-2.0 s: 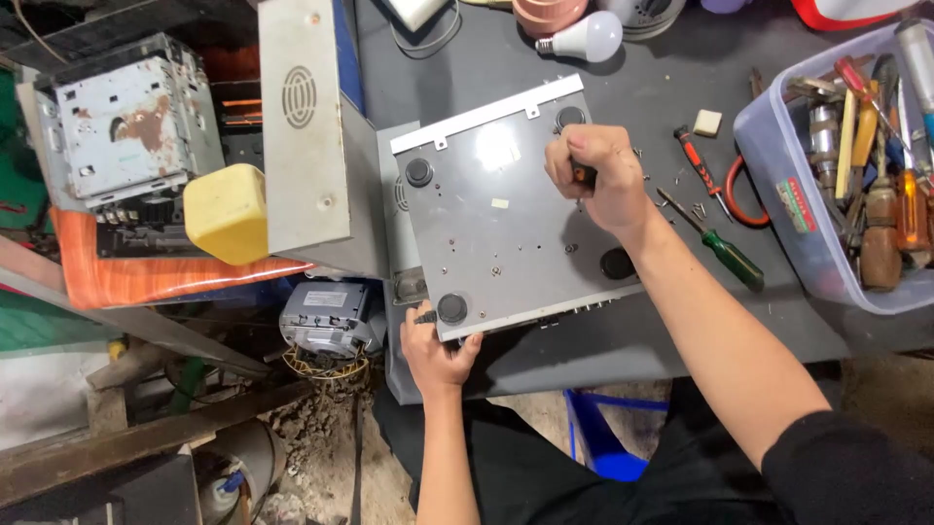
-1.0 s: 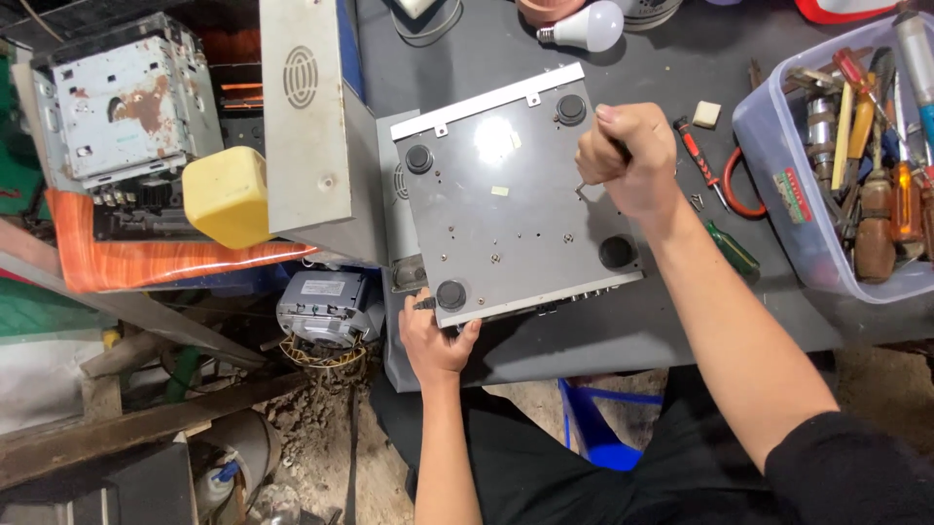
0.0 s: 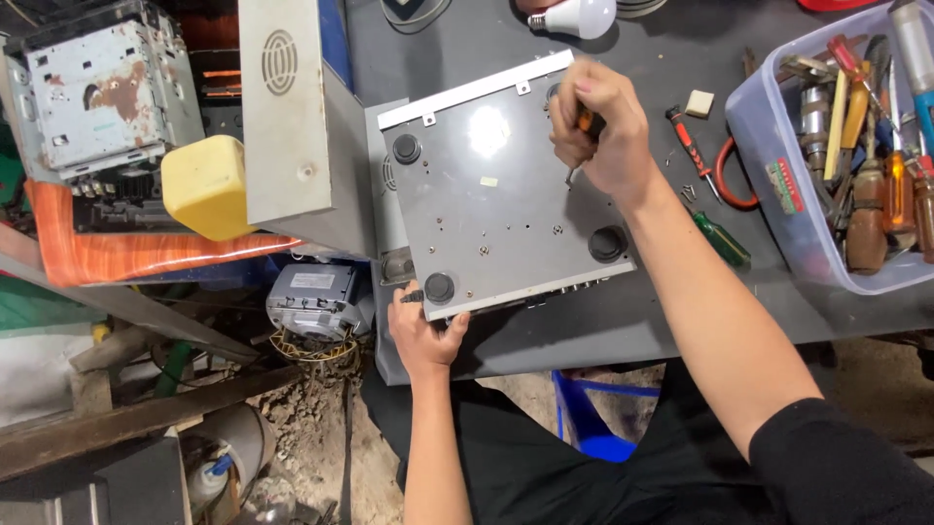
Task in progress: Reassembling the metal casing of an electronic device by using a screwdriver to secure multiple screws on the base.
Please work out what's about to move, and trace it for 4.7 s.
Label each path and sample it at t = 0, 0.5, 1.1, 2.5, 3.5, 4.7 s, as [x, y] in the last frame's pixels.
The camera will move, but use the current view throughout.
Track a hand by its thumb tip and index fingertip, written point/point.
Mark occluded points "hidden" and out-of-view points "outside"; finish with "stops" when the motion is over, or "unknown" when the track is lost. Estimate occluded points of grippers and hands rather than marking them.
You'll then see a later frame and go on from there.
orange and black screwdriver: [585, 131] [556, 151] [576, 167] [581, 146] [571, 157] [472, 272]
right hand: [575, 86]/[580, 117] [559, 102]/[542, 157] [587, 103]/[580, 163] [576, 95]/[584, 118] [607, 101]/[561, 156] [444, 273]/[469, 297]

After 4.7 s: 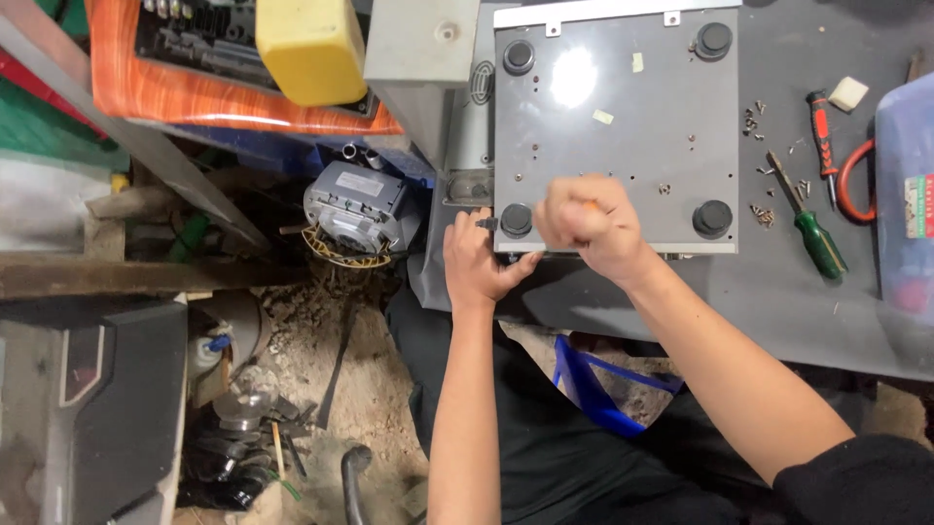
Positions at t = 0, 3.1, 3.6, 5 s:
orange and black screwdriver: [587, 211] [556, 240] [556, 228] [536, 223]
right hand: [559, 204]/[570, 239] [532, 188]/[565, 247] [566, 168]/[577, 234] [521, 158]/[548, 225]

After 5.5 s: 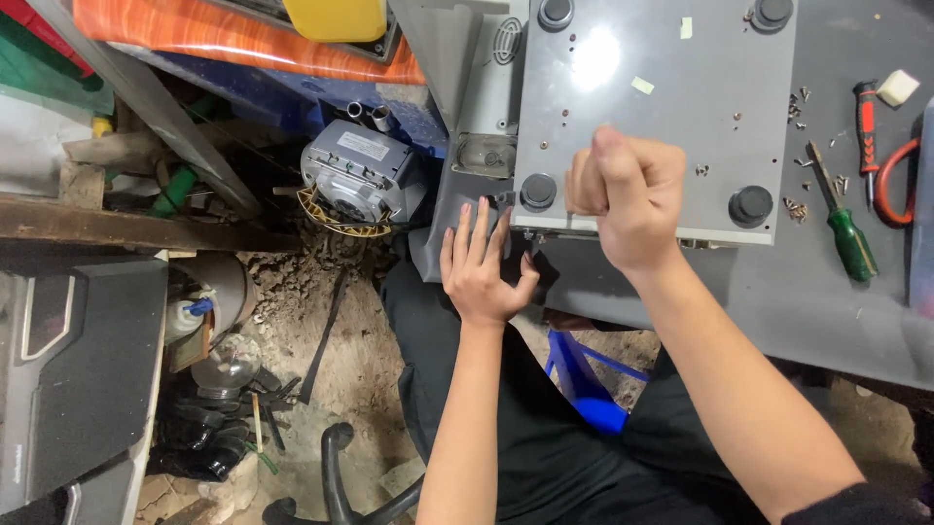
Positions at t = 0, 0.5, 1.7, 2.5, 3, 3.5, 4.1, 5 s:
orange and black screwdriver: [579, 201] [582, 199] [586, 206] [587, 193] [581, 174] [585, 191] [584, 192] [603, 176]
right hand: [595, 135]/[598, 207] [592, 136]/[603, 208] [578, 154]/[615, 218] [578, 147]/[574, 194] [554, 160]/[569, 203] [565, 163]/[601, 205] [555, 159]/[575, 202] [591, 113]/[584, 185]

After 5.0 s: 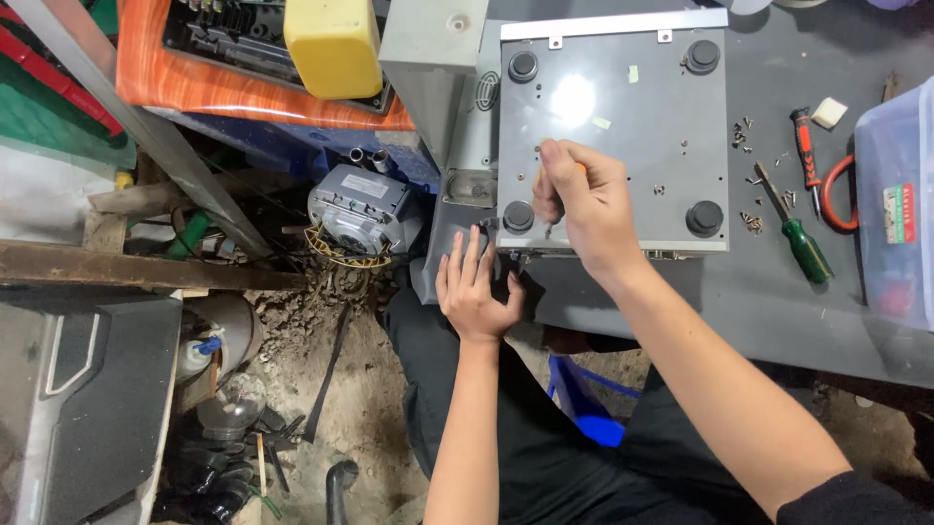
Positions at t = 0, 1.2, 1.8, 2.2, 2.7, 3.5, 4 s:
orange and black screwdriver: [563, 194] [552, 200] [543, 217] [550, 216] [550, 205] stops
right hand: [547, 144]/[549, 203] [503, 185]/[512, 220] [512, 164]/[544, 220] [547, 155]/[547, 224] [517, 185]/[521, 214] [530, 178]/[556, 227] [544, 167]/[553, 222]

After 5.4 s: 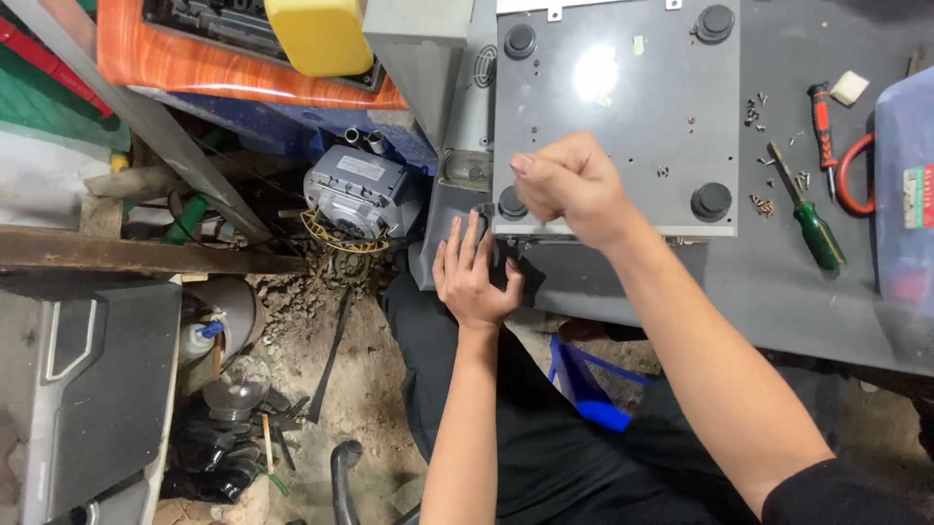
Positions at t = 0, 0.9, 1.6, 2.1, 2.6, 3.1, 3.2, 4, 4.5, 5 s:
orange and black screwdriver: [549, 201] [579, 184] [588, 186] [590, 175] [567, 177] [554, 193] [560, 186] [547, 188] [532, 205] [539, 191]
right hand: [515, 152]/[564, 208] [561, 179]/[612, 176] [580, 192]/[631, 202] [583, 201]/[608, 183] [552, 192]/[568, 168] [555, 149]/[557, 202] [555, 136]/[559, 200] [556, 146]/[532, 190] [524, 161]/[514, 196] [520, 150]/[522, 181]

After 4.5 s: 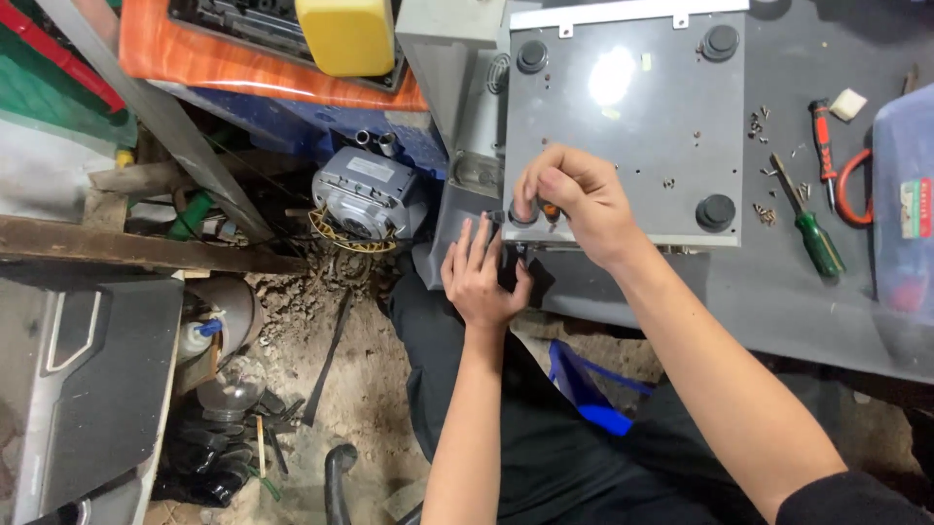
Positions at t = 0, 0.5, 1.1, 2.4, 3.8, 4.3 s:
orange and black screwdriver: [552, 207] [559, 194] [568, 182] [552, 207] [559, 201] [560, 197]
left hand: [520, 263]/[507, 235] [518, 261]/[506, 233] [520, 260]/[505, 234] [536, 255]/[495, 210] stops
right hand: [546, 164]/[534, 197] [543, 153]/[542, 183] [548, 154]/[552, 170] [530, 177]/[544, 214] [548, 165]/[552, 201] [543, 162]/[553, 203]

